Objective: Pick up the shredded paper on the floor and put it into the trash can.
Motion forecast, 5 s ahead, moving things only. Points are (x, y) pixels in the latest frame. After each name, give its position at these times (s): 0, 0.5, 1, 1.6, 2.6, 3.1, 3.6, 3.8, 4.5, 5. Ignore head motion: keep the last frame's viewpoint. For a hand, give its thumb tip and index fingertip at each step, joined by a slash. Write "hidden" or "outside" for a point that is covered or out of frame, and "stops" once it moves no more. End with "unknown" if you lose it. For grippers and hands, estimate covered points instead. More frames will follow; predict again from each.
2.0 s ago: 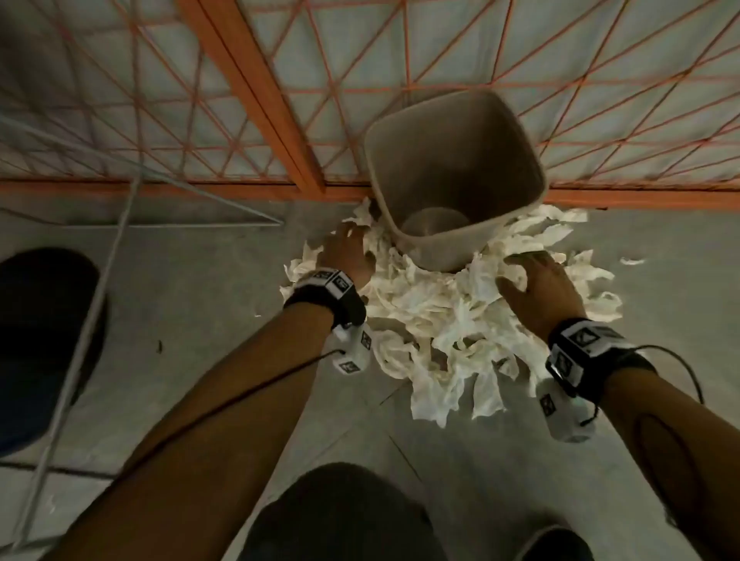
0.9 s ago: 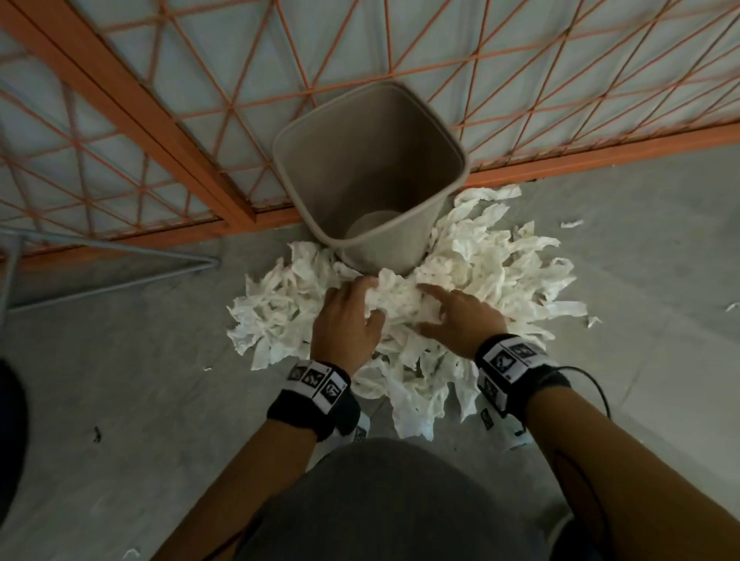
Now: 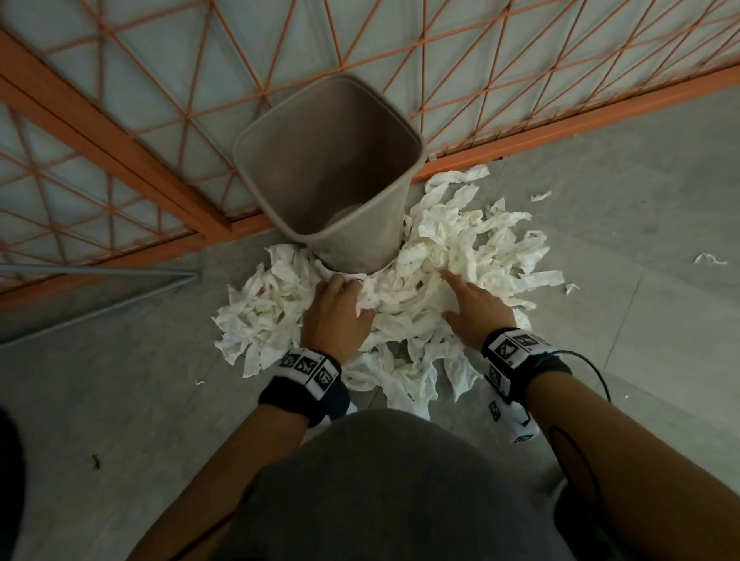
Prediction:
bunch of white shredded paper: (399, 307) (426, 312) (401, 289) (298, 59) (373, 223) (362, 198) (341, 201) stops
bunch of white shredded paper: hidden hidden hidden hidden hidden hidden hidden (410, 356) (400, 340) (434, 350)
left hand: (368, 310)/(357, 289) (408, 342)/(400, 305) (368, 298)/(363, 282) outside (396, 237)/(404, 185) (336, 112)/(341, 104) (315, 158)/(333, 142) (376, 326)/(386, 312) (353, 353)/(358, 329) (415, 374)/(407, 353)
right hand: (444, 312)/(442, 272) (466, 290)/(474, 293) (444, 243)/(449, 264) outside (470, 193)/(457, 165) (400, 337)/(424, 299) (422, 344)/(437, 320) (440, 347)/(438, 331) (465, 338)/(465, 304) (464, 339)/(472, 361)

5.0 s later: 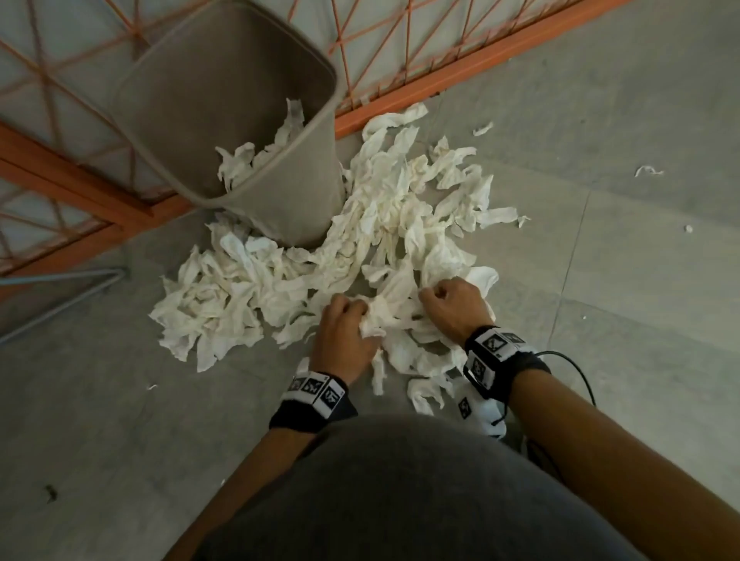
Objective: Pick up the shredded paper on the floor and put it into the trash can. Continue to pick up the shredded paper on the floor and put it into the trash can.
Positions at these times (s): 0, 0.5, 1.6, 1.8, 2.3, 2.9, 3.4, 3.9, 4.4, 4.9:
bunch of white shredded paper: (395, 307) (398, 303) (396, 273) (398, 281) (371, 285) outside (243, 125) (255, 148) stops
bunch of white shredded paper: hidden hidden hidden hidden hidden hidden hidden (231, 284) (230, 297) (223, 303)
left hand: (378, 334)/(368, 314) (388, 315)/(362, 303) (362, 301)/(372, 264) (371, 294)/(356, 281) (331, 266)/(322, 263) outside (234, 149)/(211, 89) (233, 325)/(222, 297) (237, 340)/(230, 325) (198, 348)/(203, 358)
right hand: (423, 289)/(434, 310) (464, 288)/(453, 246) (417, 287)/(422, 263) (433, 292)/(439, 292) (424, 241)/(432, 263) outside (263, 73)/(230, 71) (355, 237)/(339, 241) (286, 307)/(258, 275) (267, 285)/(292, 284)

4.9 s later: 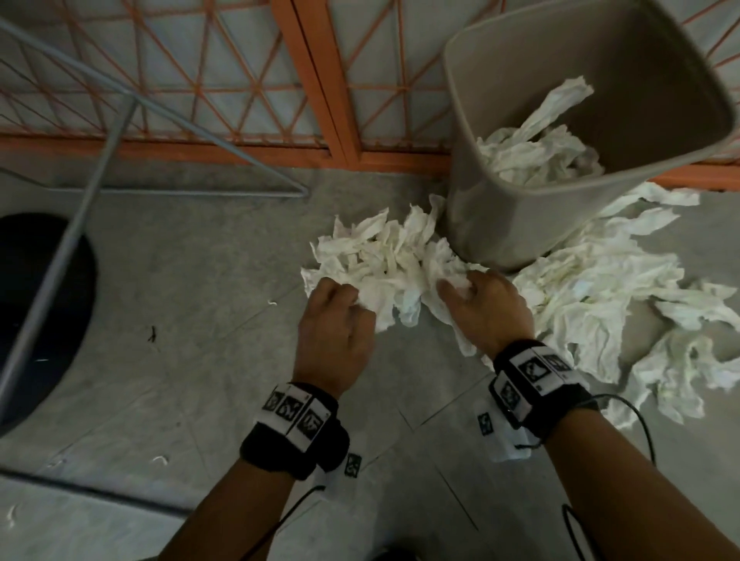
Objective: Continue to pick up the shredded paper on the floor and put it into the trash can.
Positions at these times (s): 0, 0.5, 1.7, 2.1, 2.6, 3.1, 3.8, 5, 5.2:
bunch of white shredded paper: (393, 275) (396, 269) (382, 267) (576, 58) (575, 150) (546, 143) stops
bunch of white shredded paper: hidden hidden hidden hidden hidden hidden (360, 282) (363, 282) (363, 267)
left hand: (362, 306)/(357, 317) (372, 263)/(366, 228) (339, 218)/(339, 226) (553, 3)/outside (593, 127)/(582, 111) (498, 82)/(507, 69) (334, 274)/(350, 256) (320, 248)/(339, 255) (319, 233)/(310, 251)
right hand: (445, 284)/(460, 296) (436, 298)/(423, 255) (392, 262)/(412, 264) outside (606, 71)/(590, 71) outside (362, 231)/(340, 225) (392, 299)/(400, 291) (395, 263)/(409, 303)

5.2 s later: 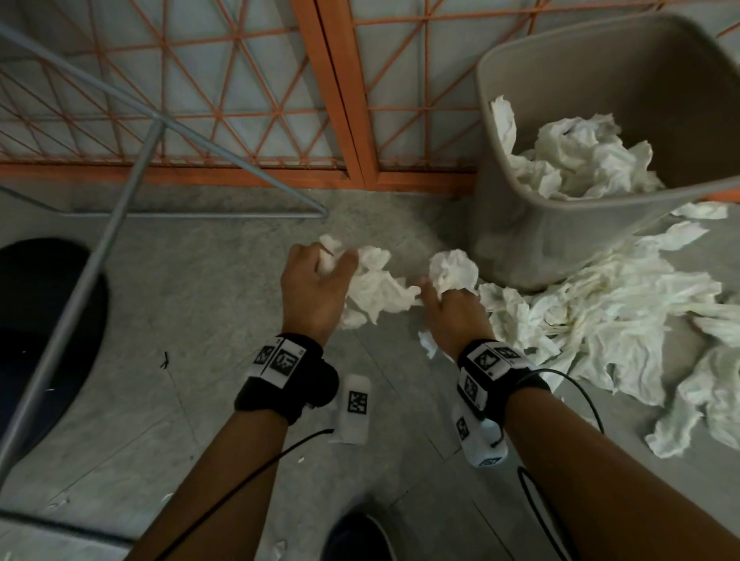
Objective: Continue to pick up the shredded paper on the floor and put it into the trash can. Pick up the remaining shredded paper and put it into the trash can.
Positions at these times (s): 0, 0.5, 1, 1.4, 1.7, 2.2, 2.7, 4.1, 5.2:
bunch of white shredded paper: (391, 287) (422, 315) (434, 321) (518, 200) outside (619, 132) (597, 138) stops
bunch of white shredded paper: hidden hidden hidden hidden hidden (635, 342) (635, 342) (624, 333) (632, 382)
left hand: (346, 252)/(337, 271) (417, 319)/(392, 293) (393, 321)/(405, 298) (531, 253)/(516, 196) outside (642, 147)/(626, 95) (427, 254)/(422, 222) (535, 316)/(528, 307) (568, 334)/(566, 336)
right hand: (422, 282)/(437, 324) (459, 331)/(456, 308) (433, 312)/(437, 321) (499, 79)/(489, 148) outside (633, 78)/(652, 87) (704, 148)/outside (620, 325)/(637, 274) (605, 389)/(616, 331)

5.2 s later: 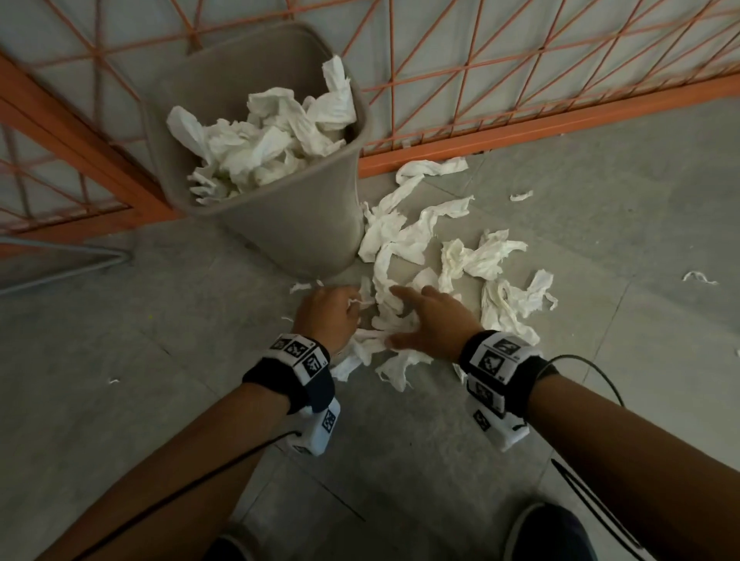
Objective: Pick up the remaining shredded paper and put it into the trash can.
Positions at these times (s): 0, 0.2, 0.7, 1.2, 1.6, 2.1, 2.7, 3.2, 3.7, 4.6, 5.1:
bunch of white shredded paper: (387, 330) (384, 337) (419, 325) (439, 325) (440, 333) (453, 325) (468, 336) (470, 343) (337, 104) (282, 160) (270, 137)
left hand: (356, 303)/(360, 304) (345, 298)/(335, 315) (354, 300)/(335, 313) (401, 336)/(397, 316) (421, 338)/(425, 328) (418, 318)/(420, 307) (313, 317)/(306, 308) (353, 330)/(353, 343) (257, 28)/(268, 62) (242, 160)/(262, 178) (401, 204)/(424, 206)
right hand: (387, 340)/(393, 287) (390, 334)/(394, 306) (419, 301)/(422, 300) (459, 336)/(443, 306) (453, 376)/(458, 344) (486, 332)/(479, 340) (491, 332)/(494, 312) (490, 329)/(488, 321) (374, 25)/outside (270, 154)/(279, 163) (477, 160)/(460, 155)

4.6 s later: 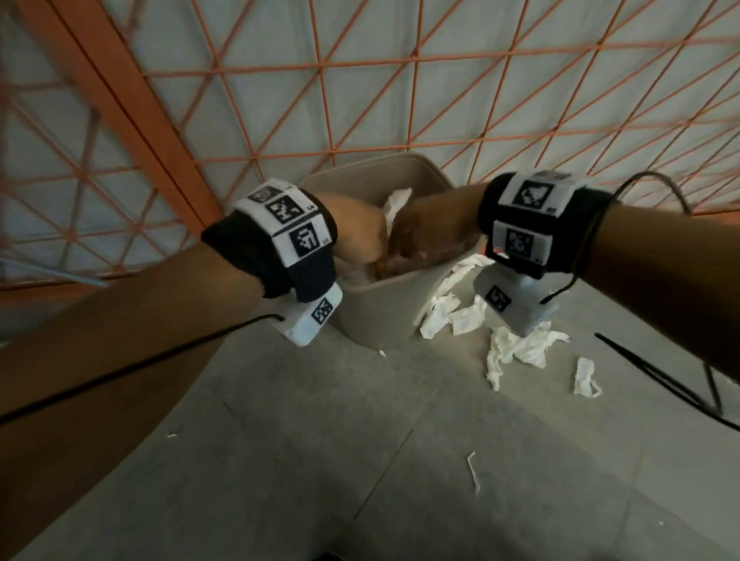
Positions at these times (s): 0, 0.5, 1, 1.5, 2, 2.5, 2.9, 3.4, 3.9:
bunch of white shredded paper: (387, 249) (378, 230) stops
white paper strips: (442, 303) (442, 303) (449, 291) (462, 281) (475, 271) (551, 287) (542, 313) (507, 389) (481, 475)
crumpled white paper scraps: (523, 347) (523, 347) (517, 348) (509, 341) (523, 349) (584, 388) (582, 401) (575, 399) (553, 423)
left hand: (379, 251)/(383, 265) (504, 299)/(521, 301) (449, 326)/(454, 326) (468, 307)/(463, 296) (480, 287)/(492, 260) (571, 281)/(562, 279) (555, 300)/(552, 300) (529, 360)/(520, 359) (477, 474)/(468, 461)
right hand: (400, 249)/(395, 253) (560, 269)/(542, 262) (508, 371)/(497, 353) (511, 343)/(485, 307) (510, 359)/(518, 365) (579, 384)/(582, 361) (585, 399)/(581, 400) (586, 390)/(575, 391) (536, 424)/(541, 419)

